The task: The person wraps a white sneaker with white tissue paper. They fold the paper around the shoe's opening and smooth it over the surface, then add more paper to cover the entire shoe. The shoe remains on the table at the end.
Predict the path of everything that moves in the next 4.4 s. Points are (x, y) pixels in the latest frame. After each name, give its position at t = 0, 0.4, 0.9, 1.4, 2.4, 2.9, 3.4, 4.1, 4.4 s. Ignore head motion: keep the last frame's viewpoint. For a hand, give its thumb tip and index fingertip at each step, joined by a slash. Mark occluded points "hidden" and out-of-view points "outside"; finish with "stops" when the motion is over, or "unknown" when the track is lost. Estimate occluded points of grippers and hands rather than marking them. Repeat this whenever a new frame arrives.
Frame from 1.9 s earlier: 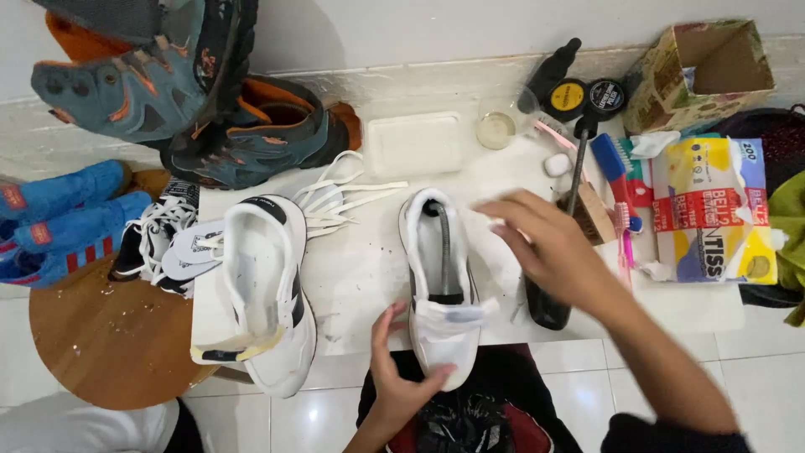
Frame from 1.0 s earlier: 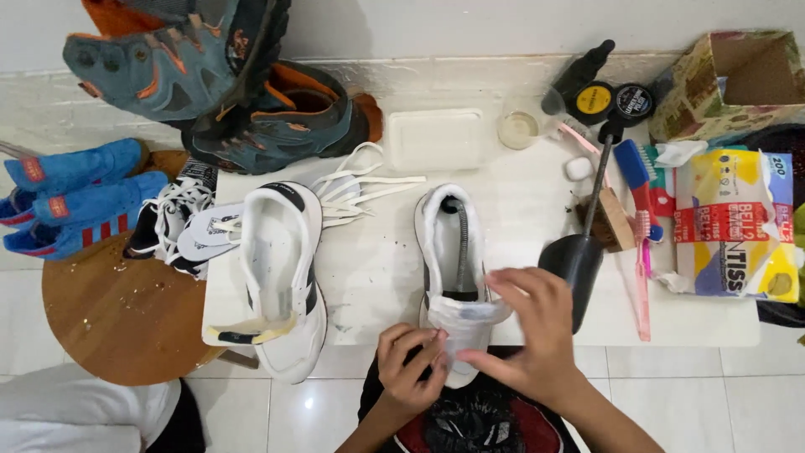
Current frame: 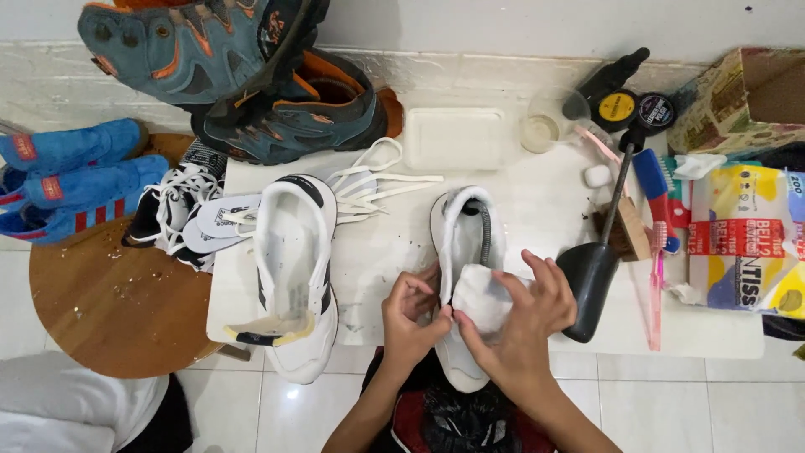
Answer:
white sneaker with shoe tree: (469, 287) (467, 288) (470, 288) (473, 286) (481, 287) stops
left hand: (450, 306)/(430, 298) (450, 308)/(423, 293) (447, 294)/(437, 252) (481, 274)/(465, 269) (512, 309)/(496, 285) (491, 289)/(495, 284) (498, 295)/(480, 297) (496, 288)/(482, 288) (498, 287)/(484, 287)
right hand: (457, 312)/(492, 274) (452, 304)/(462, 282) (462, 305)/(469, 275) (461, 303)/(473, 305) (515, 283)/(503, 268) (507, 287)/(512, 273) (515, 288)/(502, 296) (496, 310)/(511, 306) (501, 318)/(507, 304)

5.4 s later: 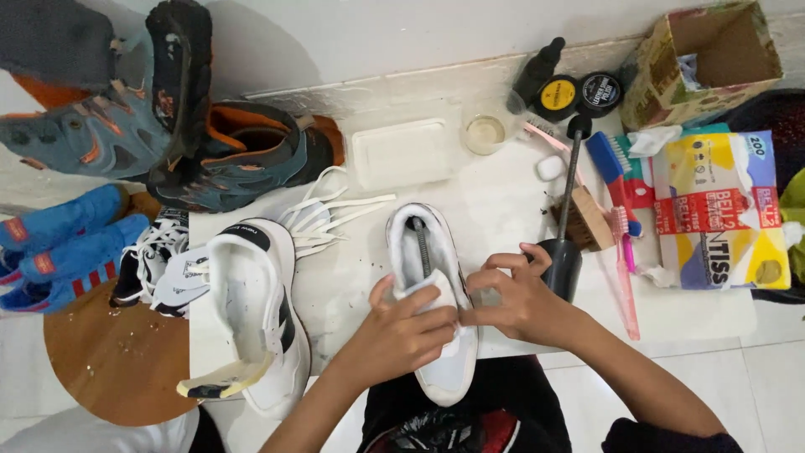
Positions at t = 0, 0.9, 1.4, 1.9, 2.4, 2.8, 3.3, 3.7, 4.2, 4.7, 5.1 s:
left hand: (438, 325)/(440, 337) (421, 337)/(412, 302) (409, 320)/(389, 297) (403, 317)/(403, 281) (433, 280)/(438, 258) (418, 278)/(427, 274) (417, 283)/(421, 287) (417, 282)/(425, 290) (432, 279)/(434, 281) (371, 281)/(363, 252) (394, 299)/(392, 289)
right hand: (505, 283)/(467, 323) (462, 334)/(462, 302) (456, 308)/(453, 291) (422, 334)/(420, 299) (447, 305)/(455, 287) (455, 301)/(451, 280) (435, 284)/(442, 278) (447, 284)/(452, 284) (452, 291)/(450, 287) (468, 251)/(433, 243) (468, 271)/(452, 266)

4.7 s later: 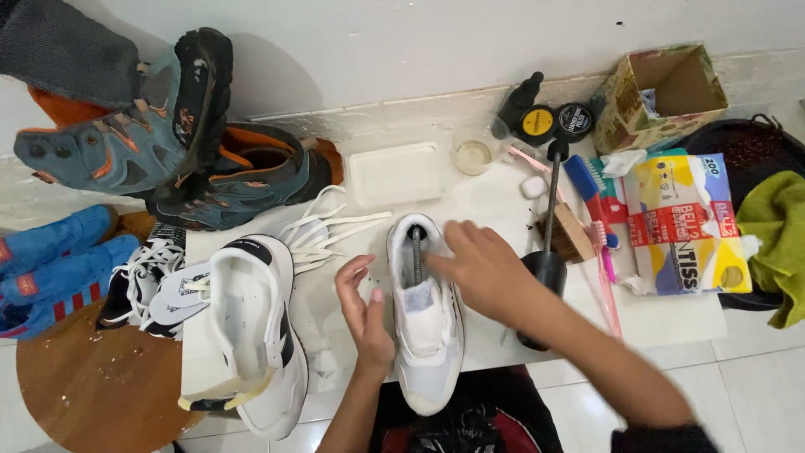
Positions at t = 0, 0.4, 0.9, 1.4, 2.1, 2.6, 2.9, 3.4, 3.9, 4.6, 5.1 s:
white tissue sheet: hidden hidden hidden hidden hidden hidden hidden (706, 252) (526, 394) (461, 410) (447, 439)
left hand: (375, 290)/(367, 262) (398, 306)/(395, 296) (398, 301)/(404, 286) (413, 360)/(414, 330) (431, 362)/(390, 308) (418, 365)/(369, 310) (402, 369)/(347, 317) (515, 375)/(478, 296) (455, 352)/(441, 359) (386, 387)/(378, 347) (390, 444)/(364, 375)
right hand: (464, 262)/(431, 254) (464, 280)/(449, 277) (463, 291)/(458, 284) (428, 365)/(421, 332) (480, 352)/(500, 292) (469, 362)/(488, 285) (568, 299)/(621, 267) (737, 320)/(729, 293) (625, 366)/(548, 300) (532, 404)/(530, 383) outside/(514, 426)

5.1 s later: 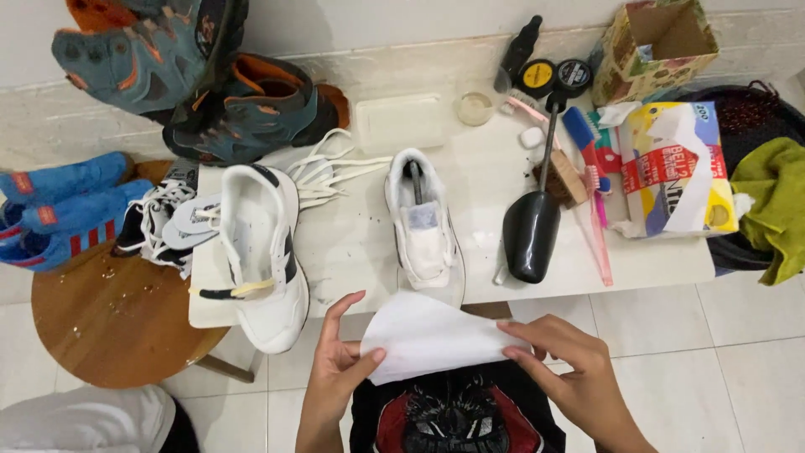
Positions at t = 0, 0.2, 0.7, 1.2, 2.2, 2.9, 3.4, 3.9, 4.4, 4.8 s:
white tissue sheet: (438, 338) (433, 350) (437, 366) (431, 312) (427, 303) (432, 302) (430, 299) (431, 303) stops
white tissue sheet: (687, 157) (687, 157) (687, 157) (687, 157) (687, 157) (687, 157) (687, 157) (687, 157) (687, 157) (709, 187)
left hand: (384, 349)/(362, 292) (390, 370)/(384, 336) (378, 371)/(380, 373) (358, 297)/(370, 303) (385, 274)/(368, 268) (453, 361)/(412, 301) (396, 359)/(380, 294) (363, 321)/(366, 262) (357, 261)/(348, 247) (406, 285)/(404, 244)
right hand: (507, 356)/(501, 328) (502, 367)/(496, 341) (506, 373)/(504, 371) (503, 283)/(485, 283) (468, 255)/(471, 256) (473, 282)/(482, 266) (483, 305)/(491, 275) (488, 300)/(491, 251) (549, 286)/(555, 248) (725, 194)/(736, 195)

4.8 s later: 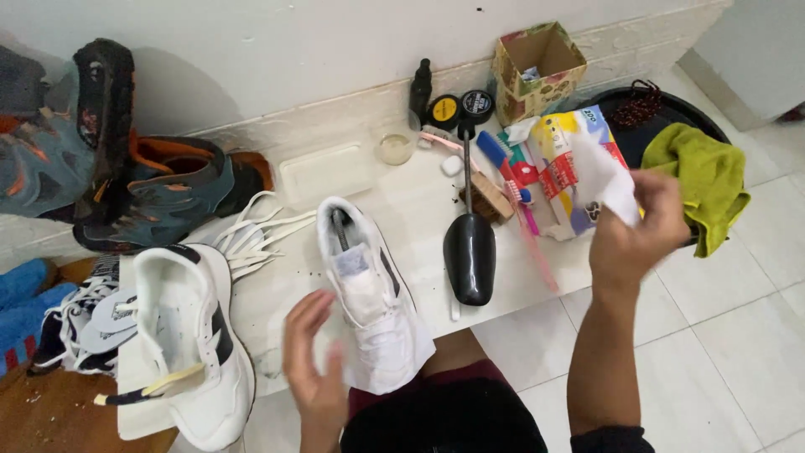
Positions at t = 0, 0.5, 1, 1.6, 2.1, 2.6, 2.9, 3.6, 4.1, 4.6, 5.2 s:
white tissue sheet: (602, 179) (465, 351) (389, 340) (392, 379) (396, 346) (396, 380) (400, 354) (397, 354) (399, 358) stops
left hand: (336, 339)/(329, 295) (413, 339)/(407, 328) (338, 362)/(288, 307) (320, 395)/(318, 378) (351, 351)/(345, 351) (370, 392)/(366, 395) (371, 355)/(370, 366) (365, 351)/(368, 364) (366, 359)/(365, 372) (371, 359)/(368, 373) (379, 395)/(377, 398)
right hand: (618, 182)/(626, 181) (468, 265)/(453, 220) (465, 321)/(462, 249) (456, 371)/(457, 368) (437, 296)/(438, 284) (391, 314)/(384, 301) (391, 294)/(388, 300) (396, 320)/(387, 316) (395, 306)/(393, 305) (397, 309)/(393, 307) (493, 273)/(485, 254)

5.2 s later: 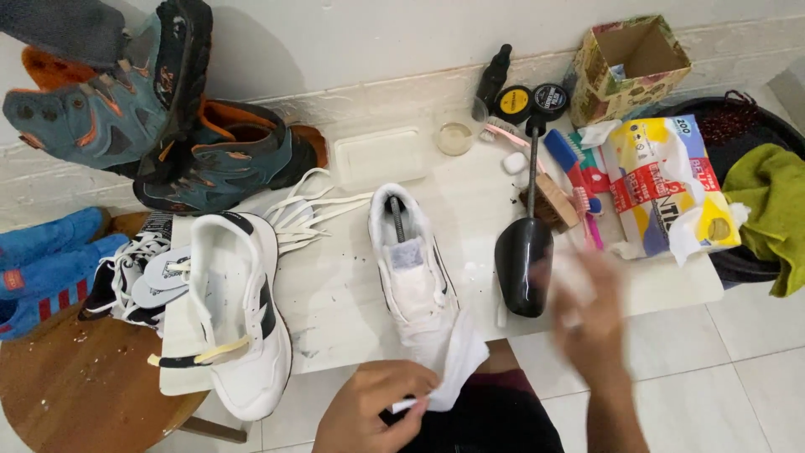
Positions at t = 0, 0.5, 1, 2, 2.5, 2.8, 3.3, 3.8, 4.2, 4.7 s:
white tissue sheet: (457, 366) (443, 341) (424, 317) (424, 311) (419, 310) (406, 312) (409, 310) (408, 311) (421, 311) (416, 312)
left hand: (430, 398)/(428, 400) (383, 324)/(385, 328) (346, 309)/(358, 320) (368, 278)/(373, 285) (350, 273)/(360, 280) (338, 294)/(346, 275) (309, 326)/(342, 283) (376, 323)/(378, 319) (372, 333)/(380, 311) (317, 309)/(334, 253)
right hand: (561, 285)/(558, 264) (483, 310)/(484, 312) (499, 271)/(489, 287) (462, 257)/(469, 274) (489, 258)/(479, 245) (449, 321)/(428, 318) (390, 341)/(388, 316) (384, 317)/(392, 333) (495, 324)/(482, 283) (501, 260)/(463, 227)

